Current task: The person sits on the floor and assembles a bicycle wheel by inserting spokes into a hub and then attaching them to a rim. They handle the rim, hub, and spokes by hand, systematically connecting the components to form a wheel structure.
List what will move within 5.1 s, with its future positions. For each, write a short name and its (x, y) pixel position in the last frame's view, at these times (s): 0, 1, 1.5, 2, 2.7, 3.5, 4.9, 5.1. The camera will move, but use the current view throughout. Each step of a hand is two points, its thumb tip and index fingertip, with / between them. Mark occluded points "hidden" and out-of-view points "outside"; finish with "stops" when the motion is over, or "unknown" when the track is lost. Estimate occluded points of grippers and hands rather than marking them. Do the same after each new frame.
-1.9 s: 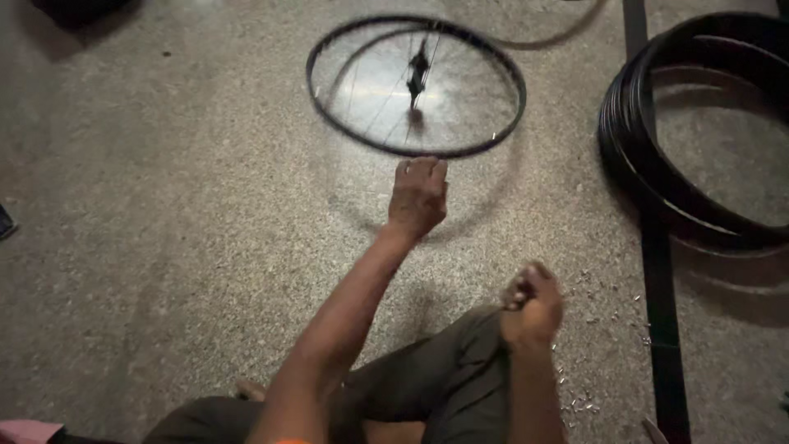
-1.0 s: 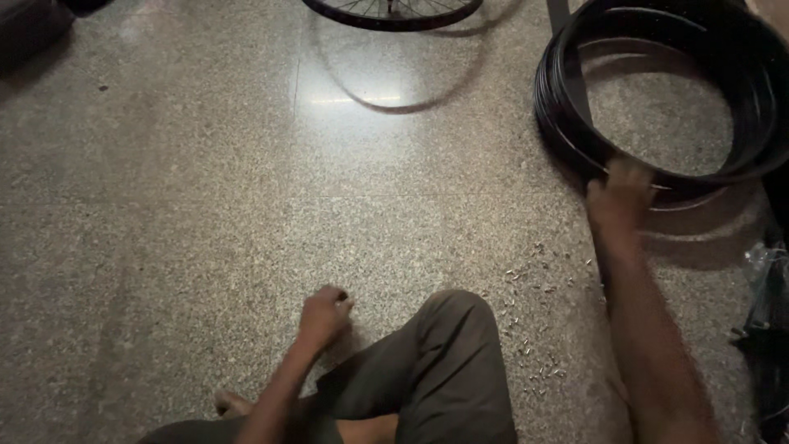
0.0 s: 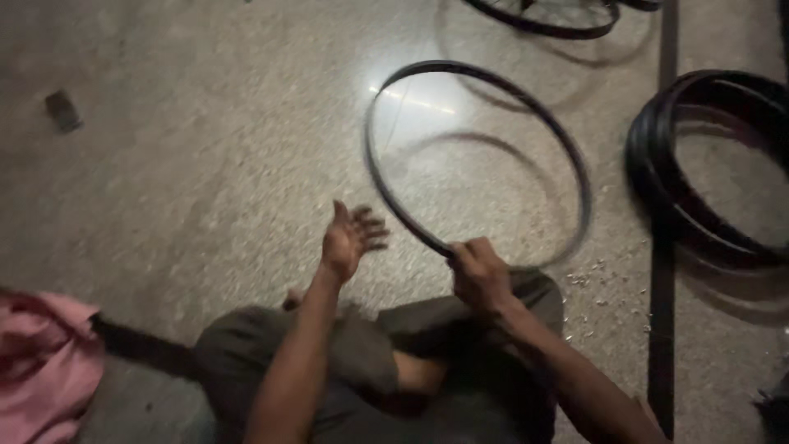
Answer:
bare black bicycle rim: (477, 166) (368, 170) (375, 185) (395, 196) (453, 136) (469, 128) (411, 104) (373, 101)
left hand: (336, 203)/(367, 210) (299, 230)/(279, 226) (380, 278)/(372, 273) (455, 207)/(423, 209) (299, 194)/(292, 182) (308, 195)/(302, 184) (294, 207)/(291, 202) (293, 211)/(287, 207)
right hand: (453, 259)/(452, 248) (469, 200)/(478, 194) (469, 215)/(474, 208) (510, 200)/(510, 197) (549, 166)/(539, 176) (485, 177)/(484, 188) (464, 181)/(470, 184) (461, 184)/(473, 188)

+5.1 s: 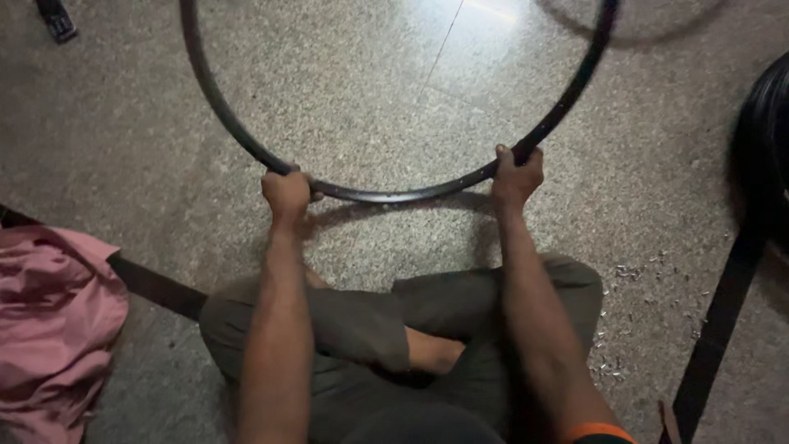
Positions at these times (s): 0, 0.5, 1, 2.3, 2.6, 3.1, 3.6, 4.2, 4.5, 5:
bare black bicycle rim: (397, 43) (392, 112) (395, 113) (406, 136) (398, 127) (394, 112) (380, 118) stops
black hub with loose spokes: hidden hidden outside outside outside (725, 348) (371, 277) (271, 300) (257, 282) (287, 289)
black hub with loose spokes: hidden hidden outside outside outside (760, 340) (386, 250) (269, 269) (252, 251) (294, 265)
white string tie: hidden hidden hidden hidden hidden hidden (477, 309) (419, 348) (395, 325) hidden
left hand: (305, 175)/(299, 169) (322, 203)/(315, 204) (333, 184)/(311, 173) (404, 228)/(394, 216) (397, 231)/(386, 219) (462, 247)/(451, 241) (347, 145)/(359, 141) (241, 167)/(235, 162) (218, 143)/(205, 129) (273, 156)/(270, 133)
right hand: (501, 147)/(515, 152) (499, 163)/(506, 170) (680, 326)/(697, 320) outside outside (668, 407)/(702, 399) (477, 330)/(476, 287) (442, 362)/(439, 368) (486, 352)/(494, 349) (406, 329)/(405, 306)

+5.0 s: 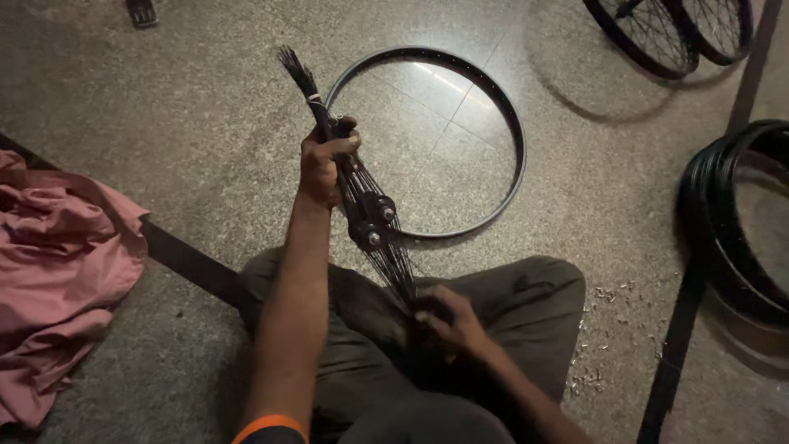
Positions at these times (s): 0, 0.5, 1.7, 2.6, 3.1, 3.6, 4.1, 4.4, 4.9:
black hub with loose spokes: (367, 232) (383, 203) (365, 125) (359, 122) (329, 131) (365, 130) (449, 152) (438, 184) (352, 181)
black hub with loose spokes: (381, 211) (389, 184) (379, 116) (374, 113) (338, 118) (380, 119) (442, 134) (424, 166) (368, 183)
white string tie: hidden hidden (343, 63) (342, 62) (292, 69) (366, 62) (513, 90) (494, 177) hidden
left hand: (351, 142)/(349, 126) (344, 117)/(354, 113) (390, 165)/(390, 170) (383, 171)/(387, 177) (372, 166)/(372, 168) (388, 175)/(385, 182) (391, 220)/(385, 212) (343, 206)/(366, 172) (254, 125)/(262, 122)
right hand: (421, 314)/(422, 295) (414, 290)/(424, 269) (411, 228)/(410, 217) (399, 234)/(395, 226) (434, 233)/(432, 234) (558, 186)/(564, 189) (475, 186)/(486, 166) (492, 192)/(506, 163) (414, 257)/(417, 246)

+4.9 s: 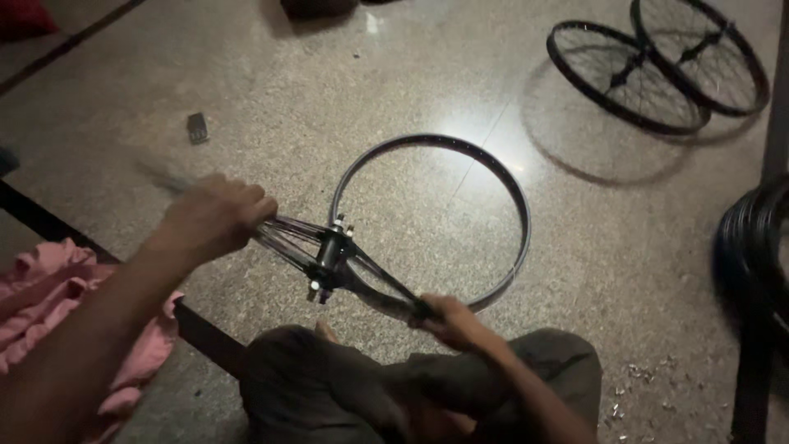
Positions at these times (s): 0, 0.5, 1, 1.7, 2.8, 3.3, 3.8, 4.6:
black hub with loose spokes: (328, 261) (363, 239) (382, 255) (387, 250) (446, 299) (446, 302) (461, 305) (468, 310)
black hub with loose spokes: (340, 263) (375, 243) (396, 263) (405, 260) (458, 303) (466, 298) (472, 278) (484, 286)
left hand: (255, 214)/(263, 210) (325, 218)/(321, 193) (334, 216)/(327, 206) (342, 255)/(390, 245) (400, 237)/(411, 247) (402, 239)/(413, 247) (434, 252)/(433, 249) (448, 264)/(451, 262)
right hand: (411, 323)/(414, 312) (416, 321)/(422, 310) (441, 318)/(454, 314) (466, 329)/(472, 310) (553, 388)/(551, 363) (430, 306)/(439, 255) (441, 280)/(444, 271) (455, 277)/(457, 272)

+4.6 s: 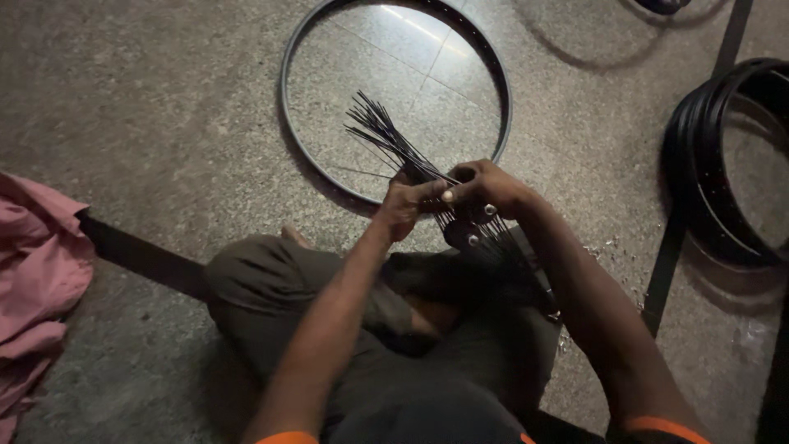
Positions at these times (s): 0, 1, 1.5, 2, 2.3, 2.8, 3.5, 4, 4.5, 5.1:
black hub with loose spokes: (462, 233) (452, 237) (438, 225) (446, 237) (449, 238) (445, 240) (421, 238) (411, 235) (402, 232) (398, 230)
black hub with loose spokes: (480, 207) (477, 196) (566, 141) (490, 153) (456, 107) (602, 1) outside outside outside outside
white string tie: (555, 314) (556, 308) (548, 292) (560, 280) (551, 289) (554, 295) (535, 299) (522, 301) (507, 298) (496, 294)
left hand: (441, 183)/(444, 180) (434, 181)/(433, 171) (402, 166)/(399, 159) (423, 177)/(419, 168) (423, 175)/(419, 171) (418, 180)/(414, 172) (391, 178)/(391, 170) (385, 178)/(380, 168) (379, 177)/(375, 167) (377, 174)/(371, 168)
right hand: (449, 197)/(449, 191) (456, 197)/(449, 196) (541, 100)/(543, 113) (452, 139)/(445, 124) (420, 90)/(408, 73) outside outside outside outside outside

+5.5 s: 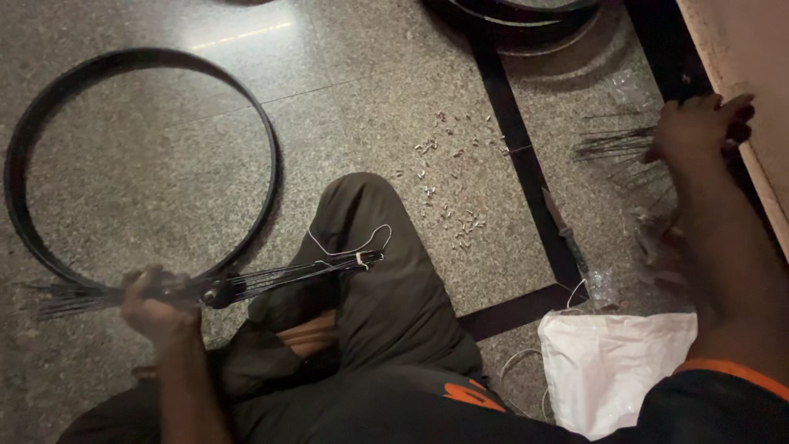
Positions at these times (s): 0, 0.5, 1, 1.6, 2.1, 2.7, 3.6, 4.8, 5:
black hub with loose spokes: (219, 294) (216, 292) (223, 281) (149, 222) (156, 210) (147, 207) (142, 212) stops
black hub with loose spokes: (721, 127) (682, 101) (682, 101) hidden hidden hidden hidden hidden hidden
white string tie: (361, 259) (363, 257) (370, 254) (314, 203) (261, 154) (242, 161) hidden hidden hidden
left hand: (148, 277)/(137, 269) (142, 273)/(134, 268) (140, 266)/(129, 259) (49, 242)/(49, 244) (95, 241)/(95, 244) (92, 241)/(100, 245) (67, 251)/(72, 253) (67, 253)/(72, 256) (72, 249)/(78, 251)
right hand: (647, 164)/(686, 107) (645, 148)/(661, 128) (423, 193)/(428, 160) (256, 195)/(250, 189) (218, 188)/(196, 163) (170, 190)/(166, 191) (238, 138)/(231, 133) (220, 30)/(193, 9) (192, 122)/(183, 111)

